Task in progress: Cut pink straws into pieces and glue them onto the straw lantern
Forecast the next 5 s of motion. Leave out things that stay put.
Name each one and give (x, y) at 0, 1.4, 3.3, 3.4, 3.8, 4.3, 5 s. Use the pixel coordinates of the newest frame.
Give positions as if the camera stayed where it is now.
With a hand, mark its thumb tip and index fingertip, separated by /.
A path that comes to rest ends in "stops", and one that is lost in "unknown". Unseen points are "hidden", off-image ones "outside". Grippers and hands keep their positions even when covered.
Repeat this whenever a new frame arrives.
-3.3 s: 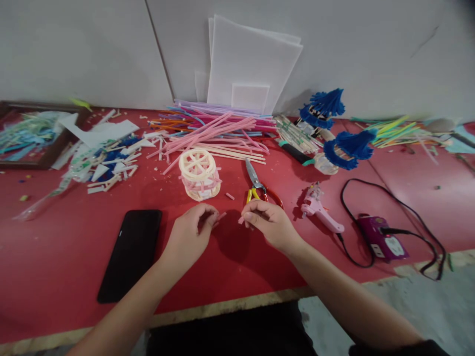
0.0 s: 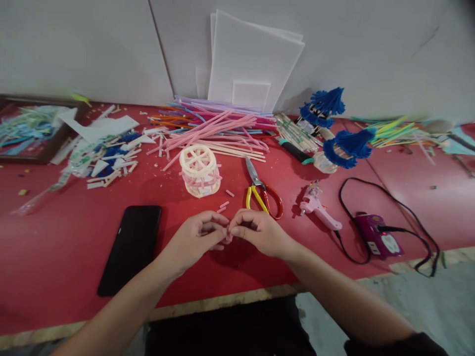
bundle of pink straws: (210, 129) (210, 129) (210, 129) (210, 129) (210, 129) (210, 129) (200, 124)
short pink straw piece: (229, 235) (237, 261) (235, 220) (234, 220) stops
left hand: (230, 230)/(228, 226) (244, 276)/(227, 251) (233, 215)/(239, 215) (232, 216)/(237, 216) (230, 215)/(233, 215) (230, 215)/(234, 215) (229, 219)/(235, 218)
right hand: (230, 230)/(230, 234) (235, 265)/(226, 251) (193, 124)/(185, 123) unknown

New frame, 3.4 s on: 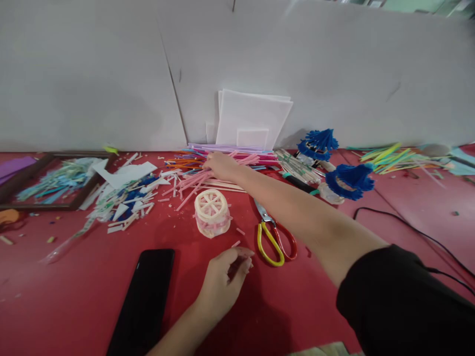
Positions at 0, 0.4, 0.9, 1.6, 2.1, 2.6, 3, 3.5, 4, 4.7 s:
bundle of pink straws: (212, 174) (212, 174) (212, 174) (214, 168) (215, 167) (216, 169) (219, 117) (246, 97) hidden (248, 240)
left hand: (248, 258)/(253, 257) (246, 257)/(249, 256) (246, 257)/(249, 256) (245, 261)/(251, 259) (245, 261)/(251, 259) (244, 260)/(251, 258) (244, 259)/(249, 257) (244, 262)/(251, 256) (243, 256)/(249, 256) (234, 283)/(235, 255)

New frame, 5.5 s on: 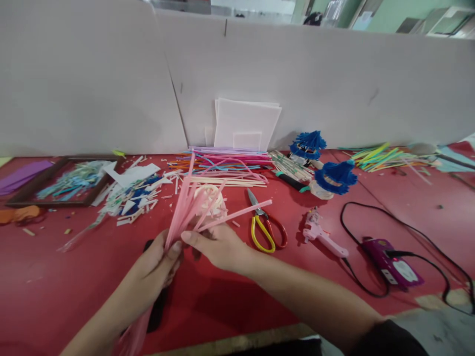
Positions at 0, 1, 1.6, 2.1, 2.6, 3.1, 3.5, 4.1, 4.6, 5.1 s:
scissors with yellow and red handles: (260, 214) (260, 214) (260, 214) (260, 214) (260, 214) (260, 214) (260, 214) (260, 214) (264, 215) (252, 258)
bundle of pink straws: (174, 235) (293, 162) (284, 172) (283, 177) stops
long pink straw: hidden hidden hidden (285, 145) (242, 236) (241, 209) (237, 216) (241, 221) (217, 203) (211, 207)
left hand: (183, 240)/(179, 250) (227, 262)/(232, 263) (226, 263)/(232, 267) (228, 265)/(232, 269) (217, 227)/(228, 231) (226, 227)/(227, 240) (240, 243)/(243, 247) (239, 245)/(234, 257) (217, 227)/(219, 237) (212, 227)/(216, 235)
right hand: (176, 238)/(188, 246) (286, 146)/(285, 148) (285, 157)/(289, 155) (287, 151)/(291, 149) (272, 200)/(257, 209) (270, 205)/(261, 202) (241, 246)/(239, 241) (243, 242)/(244, 237) (279, 233)/(274, 223) (256, 263)/(259, 287)

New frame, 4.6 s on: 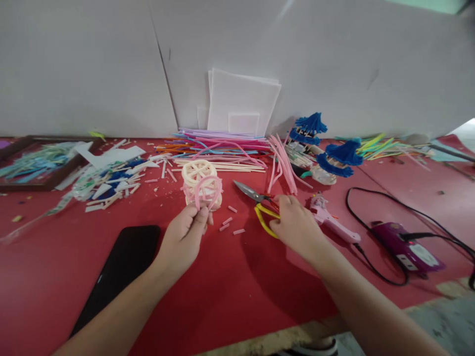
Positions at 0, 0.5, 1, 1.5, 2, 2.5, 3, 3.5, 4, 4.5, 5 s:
scissors with yellow and red handles: (262, 201) (251, 242) (254, 237) (254, 231) (254, 231) (266, 203) (261, 202) stops
long pink straw: (207, 181) (200, 185) (208, 198) (211, 199) (211, 200) (213, 206) (215, 211) (219, 213) (221, 218) (207, 209) (224, 194)
left hand: (207, 209)/(210, 222) (201, 208)/(206, 219) (207, 213)/(208, 230) (206, 214)/(210, 231) (207, 215)/(209, 233) (213, 213)/(216, 226) (221, 223)/(225, 227) (234, 230)/(236, 237) (231, 226)/(235, 228) (222, 215)/(224, 223) (238, 230)/(244, 238)
right hand: (280, 220)/(274, 210) (255, 248)/(260, 279) (263, 246)/(259, 275) (262, 233)/(260, 270) (264, 240)/(264, 273) (253, 216)/(274, 226) (266, 217)/(272, 213) (229, 248)/(227, 251) (223, 253)/(230, 268) (230, 247)/(223, 264) (236, 236)/(234, 250)

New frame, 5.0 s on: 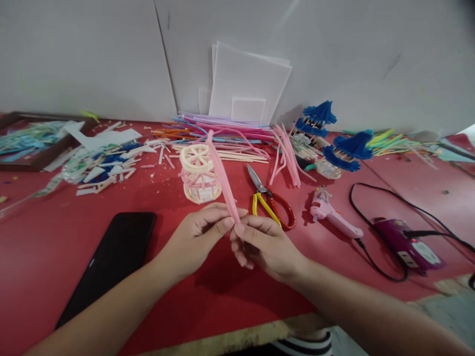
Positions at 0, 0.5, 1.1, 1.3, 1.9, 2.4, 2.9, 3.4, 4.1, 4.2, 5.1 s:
long pink straw: (224, 181) (211, 187) (207, 189) (190, 182) (193, 185) (209, 188) (208, 187) (211, 191) (207, 192) (195, 198) (195, 197)
short pink straw piece: (237, 221) (237, 221) (237, 221) (237, 221) (244, 211) (238, 226) (235, 228) (237, 229) (241, 229) (241, 230) (238, 233)
left hand: (237, 220)/(244, 228) (238, 221)/(237, 226) (241, 224)/(238, 228) (224, 207)/(223, 212) (232, 214)/(228, 216) (239, 225)/(235, 226) (234, 220)/(230, 221) (240, 230)/(234, 226) (245, 235)/(240, 226) (245, 233)/(239, 223) (242, 229)/(237, 230)
right hand: (235, 225)/(233, 239) (235, 235)/(239, 246) (238, 231)/(240, 233) (246, 217)/(244, 218) (248, 209)/(247, 215) (236, 223)/(244, 223) (236, 236)/(233, 232) (241, 234)/(235, 235) (246, 230)/(244, 242) (245, 231)/(240, 245) (236, 239)/(236, 244)

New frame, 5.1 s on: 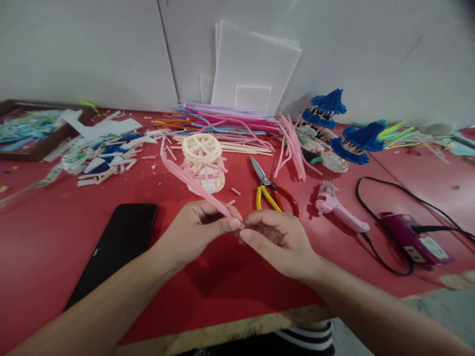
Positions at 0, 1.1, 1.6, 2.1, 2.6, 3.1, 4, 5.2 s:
scissors with yellow and red handles: (267, 184) (272, 182) (318, 229) (311, 234) (305, 240) (304, 244) (315, 233) (261, 188)
long pink straw: (197, 188) (221, 168) (233, 175) (246, 186) (248, 193) (251, 193) (201, 184) (226, 163)
black smartphone: (116, 248) (116, 248) (116, 248) (116, 248) (116, 248) (116, 248) (116, 286) (137, 290)
left hand: (246, 221)/(241, 222) (235, 215)/(235, 197) (238, 226)/(246, 206) (247, 239)/(254, 219) (249, 245)/(257, 223) (251, 247)/(259, 225) (204, 221)/(207, 209) (230, 208)/(236, 187)
right hand: (240, 231)/(239, 236) (286, 199)/(288, 191) (321, 254)/(336, 243) unknown

